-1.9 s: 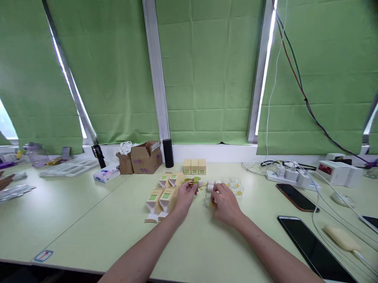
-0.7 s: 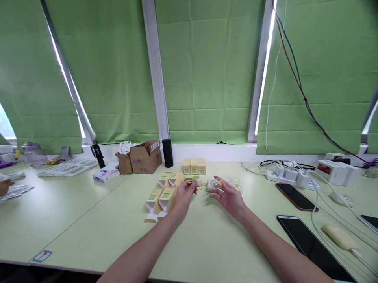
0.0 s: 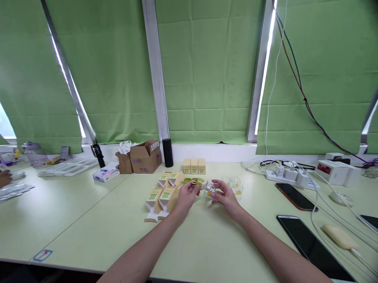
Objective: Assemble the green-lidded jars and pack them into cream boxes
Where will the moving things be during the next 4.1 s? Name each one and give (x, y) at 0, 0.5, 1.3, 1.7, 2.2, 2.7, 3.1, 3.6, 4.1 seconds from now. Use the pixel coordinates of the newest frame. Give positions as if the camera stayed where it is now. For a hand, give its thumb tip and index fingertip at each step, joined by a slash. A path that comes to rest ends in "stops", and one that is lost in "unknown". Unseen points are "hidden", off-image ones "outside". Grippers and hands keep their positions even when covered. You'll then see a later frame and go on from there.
green jar lid: (195, 184) (198, 186) (204, 188) (205, 189) (207, 187) (207, 188) (208, 188) (215, 183) (215, 183)
left hand: (202, 184)/(201, 184) (205, 187)/(203, 185) (208, 191)/(205, 185) (207, 192)/(205, 184) (207, 192)/(204, 183) (207, 193)/(205, 186) (207, 193)/(205, 185) (203, 189)/(203, 183) (203, 189)/(204, 186)
right hand: (211, 193)/(212, 182) (211, 194)/(212, 183) (209, 197)/(209, 186) (207, 200)/(209, 185) (208, 195)/(211, 183) (209, 194)/(210, 185) (209, 194)/(210, 185) (220, 183)/(217, 181) (220, 184)/(220, 178)

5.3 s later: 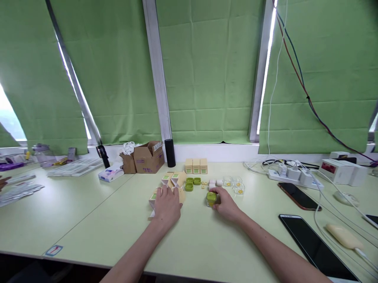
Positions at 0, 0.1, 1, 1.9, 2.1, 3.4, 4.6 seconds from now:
cream box with green label: (169, 199) (169, 200) (215, 175) (203, 184) (198, 182) (197, 172) (210, 182)
left hand: (178, 203)/(177, 193) (177, 202)/(177, 192) (209, 190)/(212, 180) (200, 189)/(201, 179) (199, 186)/(196, 175) (195, 176)/(193, 169) (205, 185)/(201, 172)
right hand: (214, 206)/(210, 193) (214, 207)/(210, 191) (212, 185)/(210, 183) (221, 189)/(216, 177) (223, 188)/(218, 176) (222, 188)/(215, 177) (219, 185)/(214, 179)

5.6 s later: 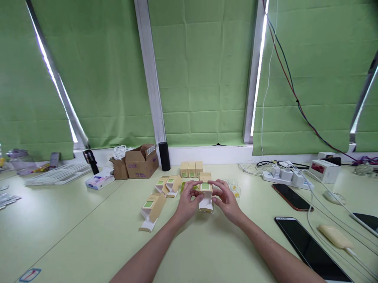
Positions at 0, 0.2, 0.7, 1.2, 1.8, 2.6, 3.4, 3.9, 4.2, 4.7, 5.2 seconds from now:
cream box with green label: (206, 189) (205, 190) (205, 190) (206, 189) (207, 188) (204, 187) (205, 187) (205, 187) (205, 182) (194, 183) (197, 191)
left hand: (203, 194)/(203, 183) (202, 194)/(202, 183) (203, 195)/(202, 184) (205, 195)/(203, 184) (208, 200)/(202, 180) (203, 194)/(199, 183) (204, 194)/(201, 184) (203, 192)/(201, 184) (203, 193)/(201, 181) (200, 189)/(192, 181) (199, 194)/(194, 185)
right hand: (212, 197)/(209, 183) (212, 196)/(209, 183) (211, 198)/(209, 183) (211, 194)/(209, 184) (211, 193)/(210, 181) (210, 198)/(208, 185) (212, 194)/(209, 185) (211, 194)/(208, 185) (209, 196)/(206, 185) (209, 204)/(205, 186) (215, 206)/(211, 201)

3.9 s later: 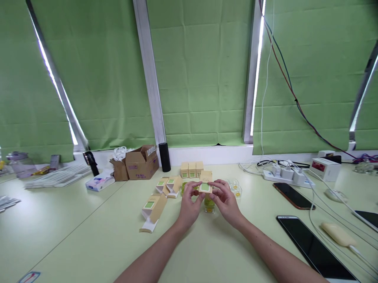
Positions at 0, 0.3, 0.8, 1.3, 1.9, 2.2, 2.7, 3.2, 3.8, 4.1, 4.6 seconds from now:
clear square jar: (209, 208) (209, 208) (209, 208) (211, 205) (218, 201) (219, 195) (215, 184) (212, 189) (209, 199) (208, 202) hidden
green jar lid: (209, 203) (209, 203) (209, 203) (211, 201) (218, 197) (219, 192) (219, 182) (214, 187) (209, 196) (208, 199) (208, 204)
cream box with green label: (206, 186) (206, 182) (194, 182) (198, 191) (204, 201) (205, 202) (209, 207) stops
left hand: (203, 191)/(201, 184) (204, 193)/(201, 181) (201, 188)/(192, 180) (199, 194)/(194, 185) (200, 197)/(197, 192) (201, 191)/(202, 190) (205, 196)/(205, 188) (203, 197)/(204, 188) stops
right hand: (211, 194)/(209, 184) (210, 196)/(206, 185) (210, 203)/(205, 186) (216, 206)/(212, 201) (223, 203)/(219, 196) (222, 197)/(220, 192) (220, 188)/(220, 178) (216, 193)/(213, 184) (212, 202)/(210, 195) (211, 204)/(209, 198) (216, 192)/(215, 197)

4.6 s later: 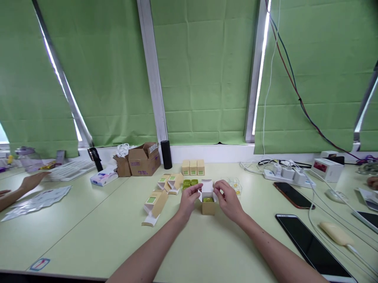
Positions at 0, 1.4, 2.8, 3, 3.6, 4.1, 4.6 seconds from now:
left hand: (201, 195)/(205, 185) (208, 195)/(201, 187) (206, 196)/(205, 192) stops
right hand: (216, 189)/(215, 194) (216, 194)/(215, 187) (212, 196)/(212, 187) (216, 195)/(213, 188) (215, 200)/(214, 200) (216, 202)/(215, 205) (216, 205)/(216, 206)

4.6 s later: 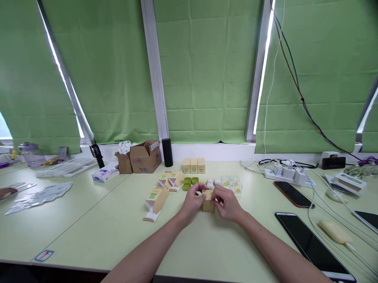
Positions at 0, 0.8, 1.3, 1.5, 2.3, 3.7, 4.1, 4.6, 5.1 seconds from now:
cream box with green label: (209, 201) (210, 198) (211, 198) (211, 198) (210, 198) (209, 169) (210, 167) (209, 164) (207, 164)
left hand: (205, 197)/(207, 191) (200, 193)/(203, 185) (197, 189)/(199, 187) (197, 191)/(199, 188) (195, 192)/(198, 189) (198, 194)/(201, 192) (198, 195)/(201, 192) stops
right hand: (215, 202)/(216, 203) (218, 200)/(213, 188) (225, 191)/(221, 188) (225, 195)/(222, 192) (218, 202)/(213, 193) (214, 175)/(211, 172) (215, 172)/(212, 168) stops

